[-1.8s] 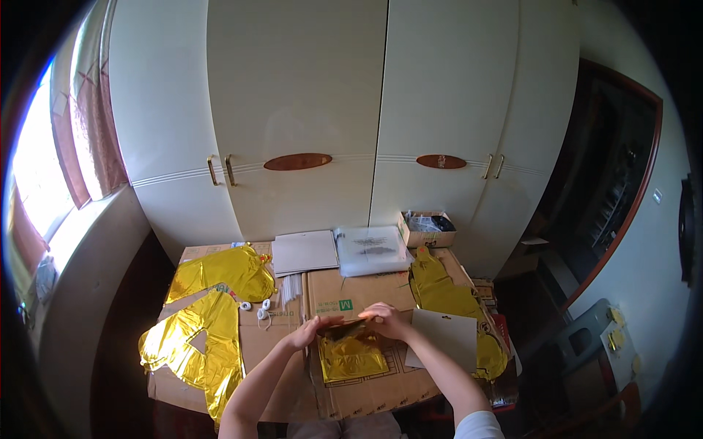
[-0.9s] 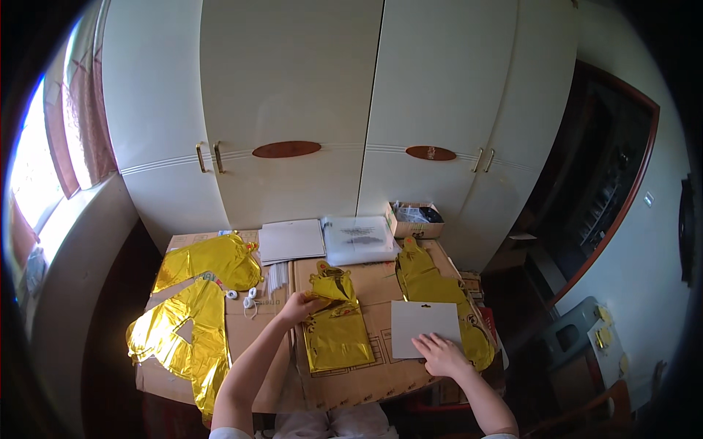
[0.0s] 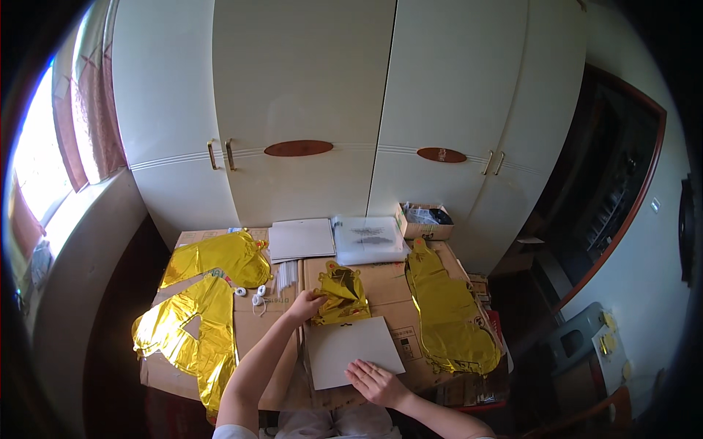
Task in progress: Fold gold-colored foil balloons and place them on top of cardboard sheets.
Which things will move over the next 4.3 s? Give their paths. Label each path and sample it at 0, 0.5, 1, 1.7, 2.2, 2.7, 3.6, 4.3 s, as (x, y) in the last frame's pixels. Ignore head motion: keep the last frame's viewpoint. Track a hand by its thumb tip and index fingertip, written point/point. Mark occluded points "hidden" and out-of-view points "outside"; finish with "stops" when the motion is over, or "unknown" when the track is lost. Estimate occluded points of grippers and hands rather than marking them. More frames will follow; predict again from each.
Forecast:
folded gold foil balloon: (341, 299) (339, 293) (340, 291) (341, 291) (336, 292) (343, 290) (343, 332) (338, 336)
gray cardboard sheet with hang hole: (351, 351) (347, 343) (346, 342) (343, 341) (340, 345) (339, 345) (339, 358) (339, 358)
left hand: (327, 298)/(329, 299) (324, 295)/(327, 290) (324, 297)/(326, 295) (322, 303)/(317, 298) (321, 309)/(317, 297) (330, 300)/(332, 298) (321, 345)/(336, 335) (325, 349)/(337, 336)
right hand: (358, 383)/(349, 369) (352, 374)/(342, 361) (348, 373)/(344, 362) (342, 364)/(340, 348) (344, 352)/(344, 333) (344, 354)/(344, 334) (355, 360)/(354, 354) (340, 332)/(346, 311)

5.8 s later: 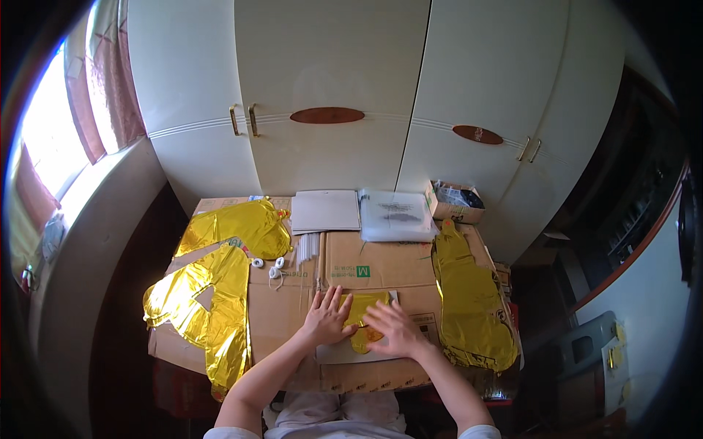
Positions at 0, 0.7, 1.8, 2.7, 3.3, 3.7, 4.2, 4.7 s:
right hand: (369, 343)/(365, 316) (368, 341)/(366, 332) (371, 307)/(378, 303) (359, 331)/(366, 327) (378, 328)/(381, 316) (359, 315)/(367, 292) (368, 320)/(376, 298) (374, 318)/(377, 300)

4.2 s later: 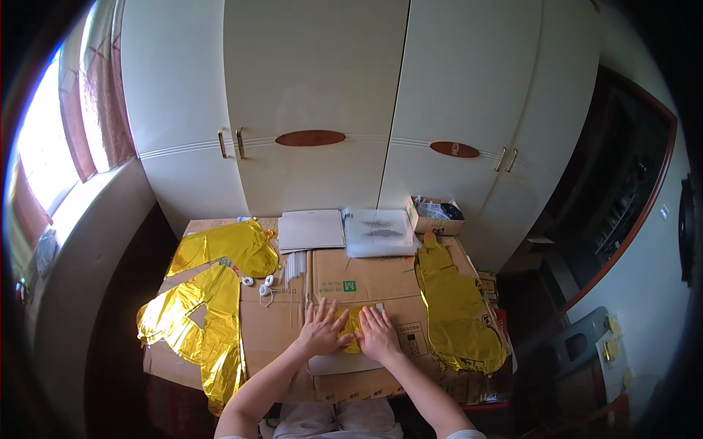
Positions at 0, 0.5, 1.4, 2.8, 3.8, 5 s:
gray cardboard sheet with hang hole: (348, 354) (348, 354) (348, 354) (348, 354) (351, 353) (394, 384)
left hand: (353, 337)/(348, 310) (361, 333)/(358, 309) (360, 334)/(356, 307) (355, 334)/(355, 308) (349, 341)/(356, 320) (350, 342)/(359, 324)
right hand: (357, 332)/(363, 311) (363, 330)/(364, 313) (358, 329)/(365, 298) (364, 356)/(364, 331) (370, 372)/(367, 365) (426, 394)/(426, 389)

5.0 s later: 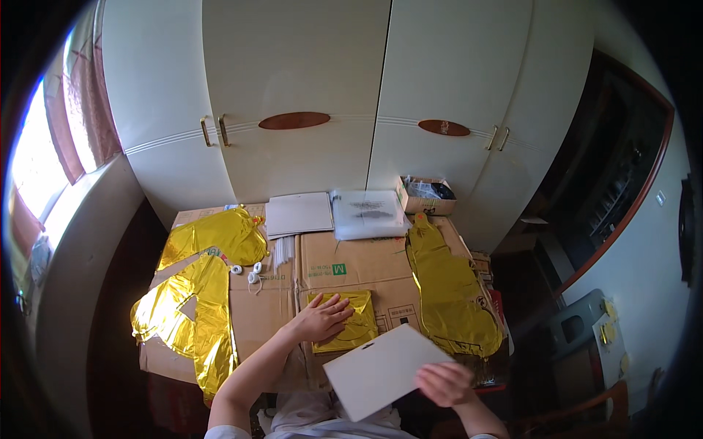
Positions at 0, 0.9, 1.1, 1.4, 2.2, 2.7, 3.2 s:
folded gold foil balloon: (347, 322) (351, 321) (352, 322) (351, 321) (352, 383) (347, 338) (356, 316)
gray cardboard sheet with hang hole: (387, 371) (426, 302) stops
left hand: (341, 328)/(350, 308) (347, 340)/(351, 309) (348, 341)/(351, 310) (347, 344)/(348, 314) (329, 400)/(343, 385) (323, 349)/(327, 335) (328, 331)/(329, 315)
right hand: (420, 381)/(419, 376) (369, 312)/(369, 292) (359, 313)/(359, 294) (360, 314)/(360, 294) (385, 386)/(366, 371) (369, 346)/(366, 343) (373, 330)/(369, 319)

